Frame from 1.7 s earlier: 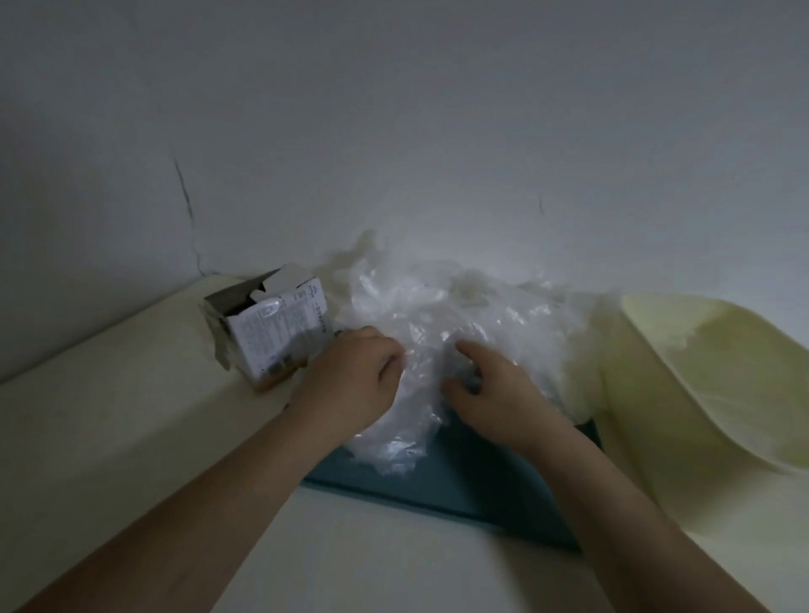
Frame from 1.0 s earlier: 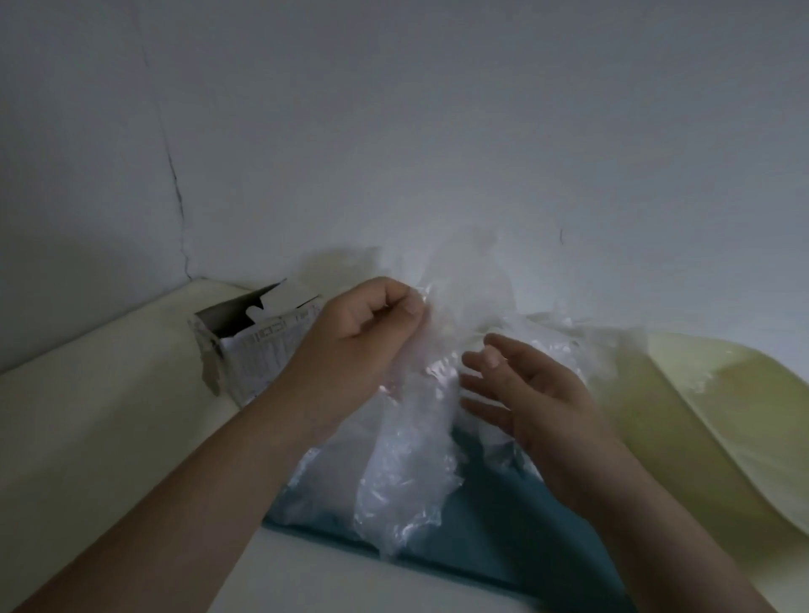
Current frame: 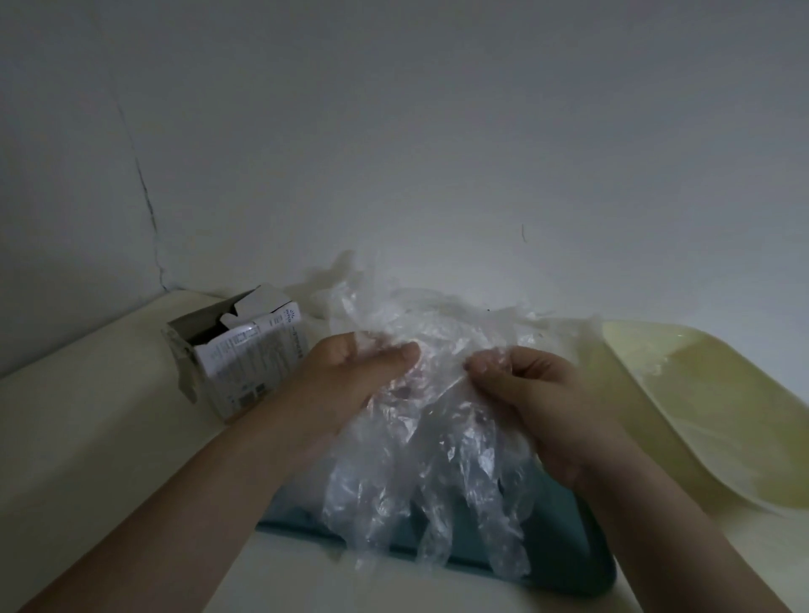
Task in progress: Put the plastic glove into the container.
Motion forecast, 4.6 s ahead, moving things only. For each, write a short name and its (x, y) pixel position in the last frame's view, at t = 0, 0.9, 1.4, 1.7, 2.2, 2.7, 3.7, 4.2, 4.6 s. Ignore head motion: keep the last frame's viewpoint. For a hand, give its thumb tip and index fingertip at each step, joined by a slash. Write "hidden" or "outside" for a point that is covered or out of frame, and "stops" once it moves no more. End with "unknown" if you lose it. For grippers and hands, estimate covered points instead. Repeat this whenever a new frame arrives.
clear plastic glove: (436, 436) (525, 347) (671, 333) (765, 351) (723, 414) (671, 404) hidden hidden hidden
clear plastic glove: hidden hidden hidden hidden hidden hidden (386, 445) (390, 402) (434, 375)
left hand: (424, 347)/(409, 355) (418, 300)/(429, 302) (671, 247)/(687, 251) (703, 247)/(716, 244) (702, 345)/(691, 323) (627, 301)/(631, 277) (382, 388)/(379, 403) (389, 337)/(404, 349) (383, 290)/(415, 339)
right hand: (472, 367)/(465, 376) (637, 258)/(609, 278) (764, 305)/(757, 333) unknown

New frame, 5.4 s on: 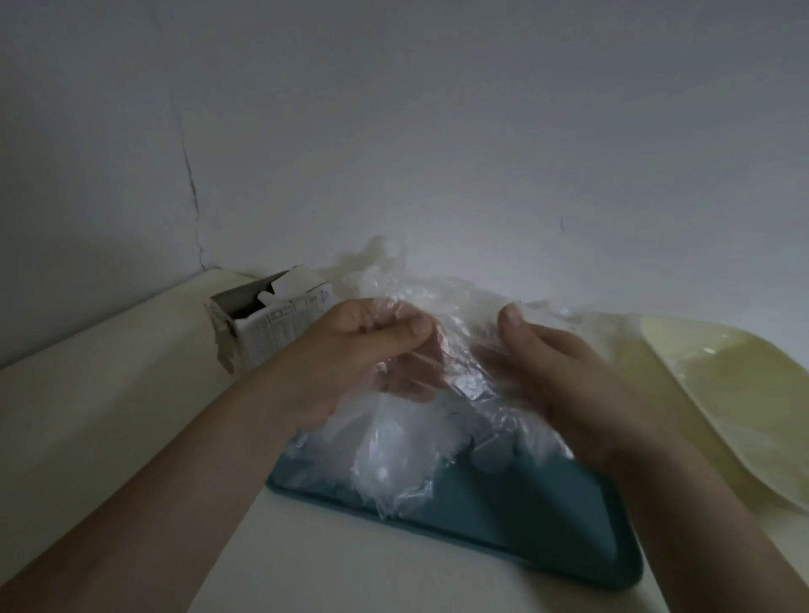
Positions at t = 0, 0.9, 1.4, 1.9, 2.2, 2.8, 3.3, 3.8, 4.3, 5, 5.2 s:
clear plastic glove: (461, 373) (477, 459) (436, 412) (460, 398) (498, 400) (588, 344) (631, 281) outside (729, 411) hidden hidden
clear plastic glove: hidden hidden hidden hidden hidden hidden hidden hidden hidden (406, 438) (387, 425)
left hand: (425, 330)/(435, 345) (385, 417)/(388, 425) (386, 301)/(393, 326) (383, 257)/(425, 307) (464, 303)/(465, 310) (492, 268)/(497, 266) (657, 191)/(685, 206) (743, 345)/(765, 330) (681, 306)/(675, 270) (438, 470)/(420, 420) (407, 447)/(410, 446)
right hand: (492, 316)/(468, 343) (471, 374)/(488, 402) (476, 366)/(473, 381) (493, 331)/(481, 343) (542, 328)/(528, 344) (694, 257)/(679, 282) (739, 329)/(727, 332) outside (678, 448)/(658, 400) (523, 417)/(485, 394) (490, 441)/(462, 424)

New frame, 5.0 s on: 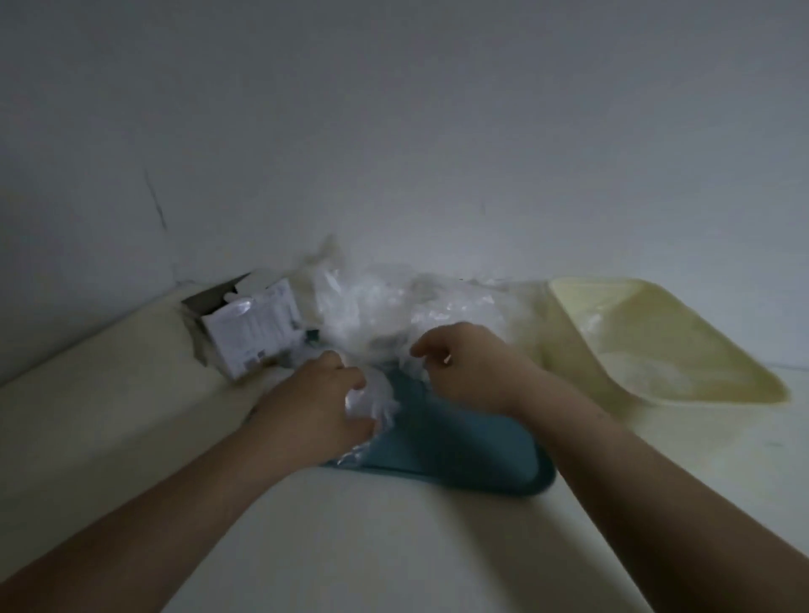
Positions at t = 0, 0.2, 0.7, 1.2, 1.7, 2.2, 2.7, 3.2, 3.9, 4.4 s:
clear plastic glove: (354, 398) (338, 390) (344, 347) (362, 340) (374, 349) (371, 359) (393, 312) (530, 300) (549, 257) (662, 340)
left hand: (381, 420)/(367, 383) (357, 407)/(361, 407) (352, 305)/(356, 316) (354, 269)/(369, 296) (371, 311)/(378, 321) (369, 310)/(371, 318) (335, 290)/(344, 294) (442, 273)/(452, 271) (511, 217)/(537, 213) (609, 294)/(606, 281)
right hand: (440, 364)/(413, 352) (424, 392)/(403, 383) (372, 345)/(387, 311) (390, 313)/(410, 327) (392, 324)/(395, 334) (420, 299)/(408, 328) (467, 256)/(446, 266) (607, 214)/(594, 235) (620, 295)/(612, 282) (674, 269)/(659, 254)

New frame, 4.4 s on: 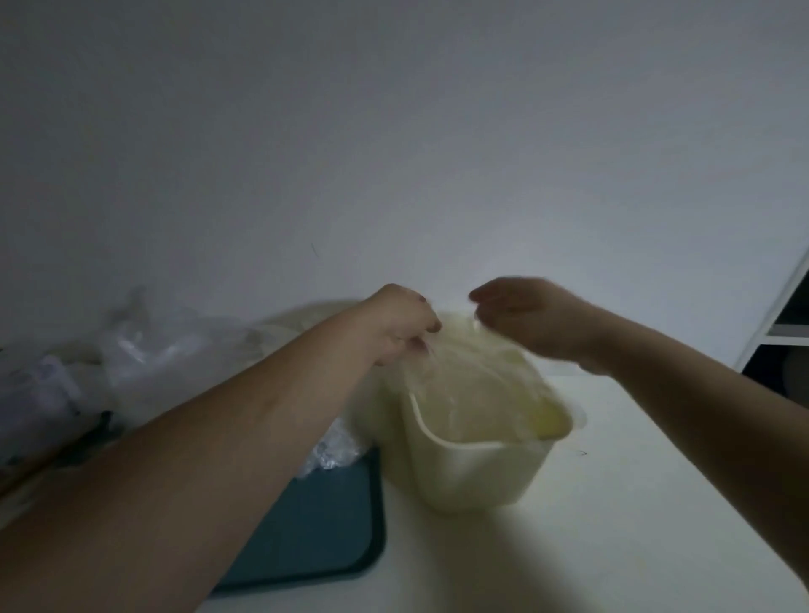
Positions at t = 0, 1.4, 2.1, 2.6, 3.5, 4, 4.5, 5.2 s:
clear plastic glove: hidden (148, 505) (120, 381) (197, 386) (199, 417) (190, 440) (190, 479) (223, 427)
clear plastic glove: hidden hidden (60, 501) outside outside (79, 547) hidden hidden
left hand: (437, 335)/(435, 322) (142, 512)/(153, 492) (113, 358)/(130, 369) (165, 382)/(178, 385) outside (115, 502)/(113, 494) (196, 430)/(205, 437) (144, 384)/(143, 383)
right hand: (476, 313)/(468, 297) (212, 472)/(205, 460) (113, 393)/(148, 353) (221, 364)/(218, 385) (222, 391)/(203, 398) (232, 399)/(215, 410) (188, 422)/(200, 431) (264, 380)/(249, 394)

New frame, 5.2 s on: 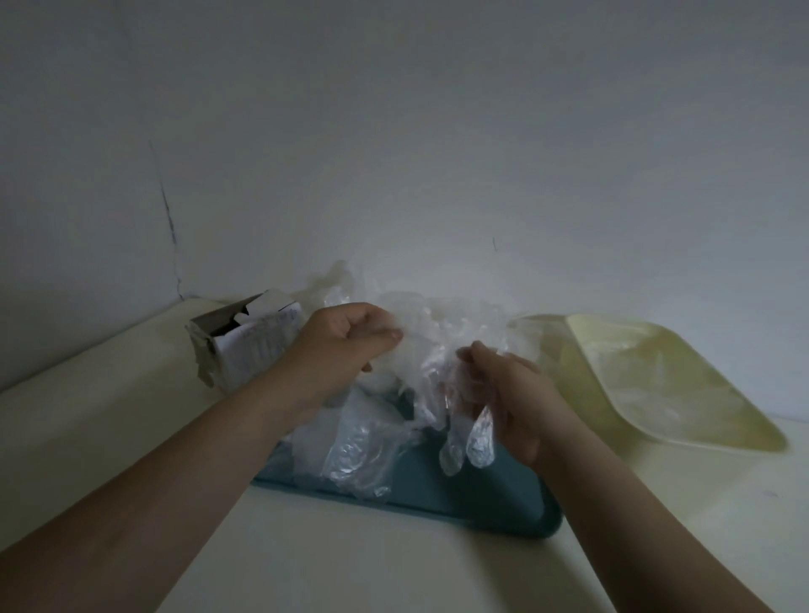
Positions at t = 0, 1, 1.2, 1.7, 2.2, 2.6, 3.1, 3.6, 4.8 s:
clear plastic glove: (442, 379) (467, 398) (455, 379) (514, 318) (578, 322) (639, 337) (631, 345) (642, 383) (655, 388)
left hand: (397, 333)/(396, 331) (434, 329)/(431, 337) (423, 312)/(414, 328) (454, 294)/(467, 300) (590, 283)/(601, 291) (617, 296)/(630, 301) (596, 299)/(593, 308) (633, 370)/(615, 350) (462, 398)/(462, 401)
right hand: (471, 349)/(455, 358) (490, 341)/(476, 348) (486, 340)/(468, 350) (619, 272)/(596, 287) (658, 338)/(657, 350) (761, 245)/(659, 307) (666, 312)/(653, 320) (676, 335)/(691, 341) (511, 334)/(509, 320)

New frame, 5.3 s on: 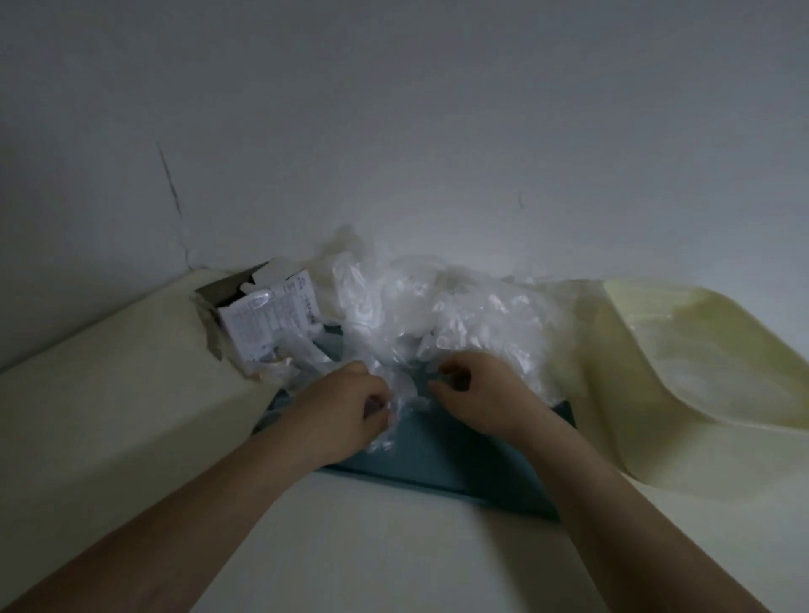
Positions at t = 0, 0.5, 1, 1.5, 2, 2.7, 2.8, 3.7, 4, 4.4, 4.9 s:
clear plastic glove: (367, 392) (392, 355) (402, 351) (408, 352) (415, 352) (371, 294) (378, 303) (459, 252) (494, 298) (535, 284) (660, 270)
clear plastic glove: hidden (438, 417) (450, 448) (440, 487) stops
left hand: (392, 412)/(392, 412) (412, 302)/(422, 305) (406, 320)/(392, 331) (399, 305)/(391, 322) (397, 313)/(397, 317) (322, 210)/(342, 220) (362, 237)/(375, 244) (400, 210)/(409, 215) (492, 230)/(482, 236) (505, 240)/(508, 248) (599, 222)/(596, 231)
right hand: (430, 386)/(437, 384) (415, 331)/(418, 311) (433, 329)/(455, 334) (455, 314)/(464, 316) (467, 309)/(451, 316) (475, 287)/(458, 287) (469, 273)/(449, 268) (566, 217)/(557, 224) (536, 240)/(517, 241) (634, 212)/(605, 242) (754, 225)/(737, 246)

